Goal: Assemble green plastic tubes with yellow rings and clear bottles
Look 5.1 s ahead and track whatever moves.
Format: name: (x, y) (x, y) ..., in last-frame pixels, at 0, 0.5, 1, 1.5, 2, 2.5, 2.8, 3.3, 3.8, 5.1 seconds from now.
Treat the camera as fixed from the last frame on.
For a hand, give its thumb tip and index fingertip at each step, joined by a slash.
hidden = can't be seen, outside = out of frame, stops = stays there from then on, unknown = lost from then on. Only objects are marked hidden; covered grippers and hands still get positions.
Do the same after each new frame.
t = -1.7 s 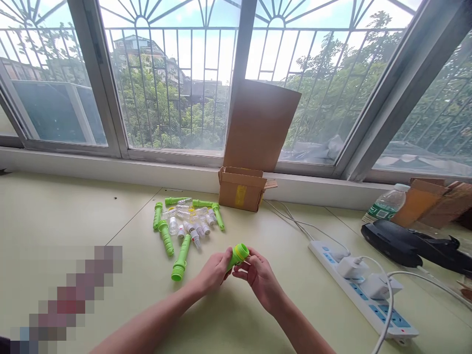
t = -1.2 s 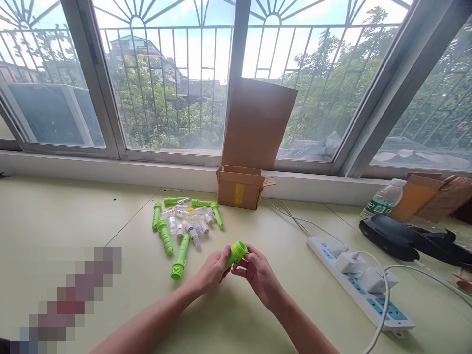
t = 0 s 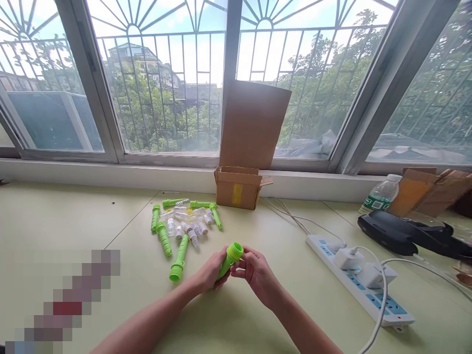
green plastic tube with yellow ring: (228, 262) (225, 265) (234, 254) (231, 259) (230, 261) (228, 262) (234, 250) (232, 256) (230, 259) (233, 256)
left hand: (228, 245)/(231, 271) (226, 247)/(231, 274) (235, 253)/(235, 266) (230, 249)/(235, 272) (229, 248)/(233, 274) (228, 250)/(233, 269) (236, 254)/(235, 261) (231, 251)/(231, 268) (229, 249)/(232, 275) unknown
right hand: (239, 256)/(233, 254) (239, 257)/(233, 255) (244, 251)/(240, 249) (243, 254)/(239, 251) (242, 255)/(236, 252) (241, 252)/(236, 250) (247, 248)/(243, 248) (242, 254)/(238, 253) (241, 256)/(235, 251) (249, 248)/(240, 241)

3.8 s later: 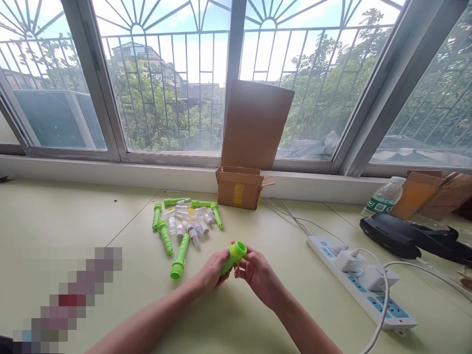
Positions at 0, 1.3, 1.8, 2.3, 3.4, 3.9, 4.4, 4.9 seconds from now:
green plastic tube with yellow ring: (232, 259) (234, 256) (234, 255) (233, 254) (233, 254) (234, 251) (240, 243) (237, 250)
right hand: (243, 256)/(236, 251) (250, 248)/(242, 240) (248, 248)/(240, 240) (250, 247)/(241, 240) (249, 248)/(242, 242) (250, 247)/(242, 241) (253, 244)/(248, 238) (246, 249)/(240, 244)

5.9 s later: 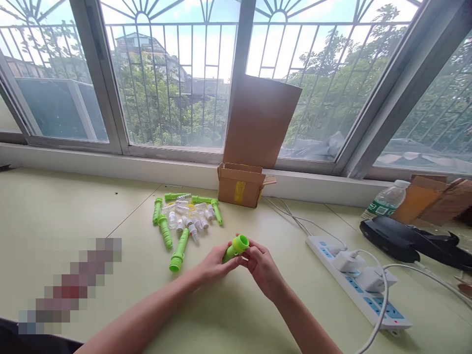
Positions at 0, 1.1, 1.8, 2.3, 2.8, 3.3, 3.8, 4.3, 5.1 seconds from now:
green plastic tube with yellow ring: (235, 249) (237, 246) (240, 250) (238, 252) (234, 251) (227, 256) (226, 256) (227, 261) (230, 261)
left hand: (243, 259)/(244, 255) (234, 257)/(230, 255) (237, 262)/(240, 256) (241, 266)/(240, 258) (242, 260)/(240, 249) (229, 246)/(242, 255) (229, 254)/(235, 261) (234, 263)/(235, 264) (236, 260)/(239, 264)
right hand: (245, 248)/(237, 238) (249, 242)/(243, 235) (251, 243)/(243, 239) (249, 243)/(242, 245) (247, 244)/(241, 239) (245, 243)/(238, 236) (238, 252)/(235, 241) (239, 251)/(237, 248) (237, 252)/(237, 245)

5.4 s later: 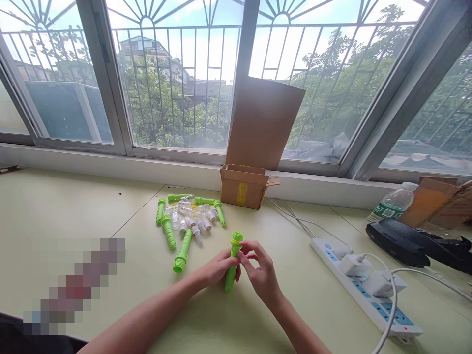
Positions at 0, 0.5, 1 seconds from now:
left hand: (240, 262)/(242, 266) (243, 263)/(246, 268) (241, 252)/(247, 250)

